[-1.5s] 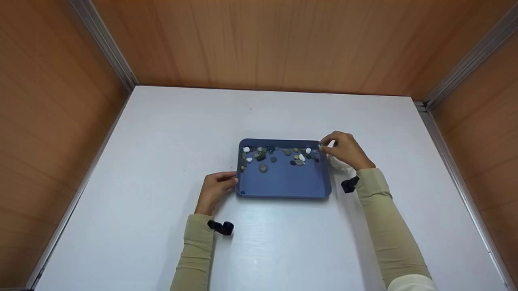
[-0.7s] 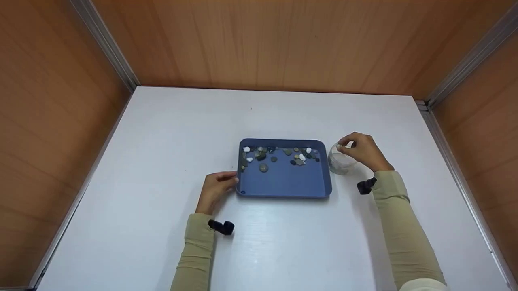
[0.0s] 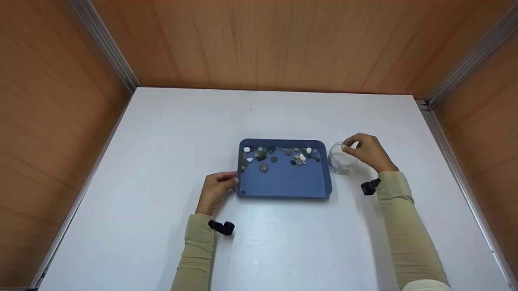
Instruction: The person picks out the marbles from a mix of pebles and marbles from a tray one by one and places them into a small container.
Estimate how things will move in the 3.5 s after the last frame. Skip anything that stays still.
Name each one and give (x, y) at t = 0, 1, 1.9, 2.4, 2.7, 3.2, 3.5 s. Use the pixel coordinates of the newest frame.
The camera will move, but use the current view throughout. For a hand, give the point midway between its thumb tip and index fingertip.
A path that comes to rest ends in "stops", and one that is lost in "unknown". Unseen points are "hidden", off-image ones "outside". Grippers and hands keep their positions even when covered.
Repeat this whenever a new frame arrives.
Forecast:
right hand: (340, 148) (341, 148) (333, 147) (325, 145) (319, 144) (305, 144) (298, 144)

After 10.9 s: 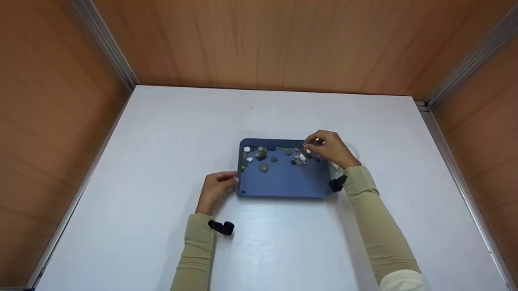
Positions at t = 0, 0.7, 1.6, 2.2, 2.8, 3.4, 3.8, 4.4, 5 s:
clear greenish glass marble: (305, 145) (324, 145) (340, 148) (344, 148) (338, 154) hidden hidden hidden hidden
right hand: (302, 145) (321, 147) (336, 149) (341, 149) (343, 147) (341, 149) (339, 148) (331, 145) (317, 142)

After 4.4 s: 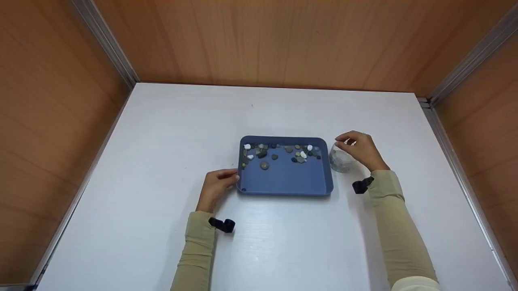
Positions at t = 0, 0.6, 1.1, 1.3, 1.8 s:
right hand: (332, 143) (318, 139) (307, 138) (302, 139) (288, 143)

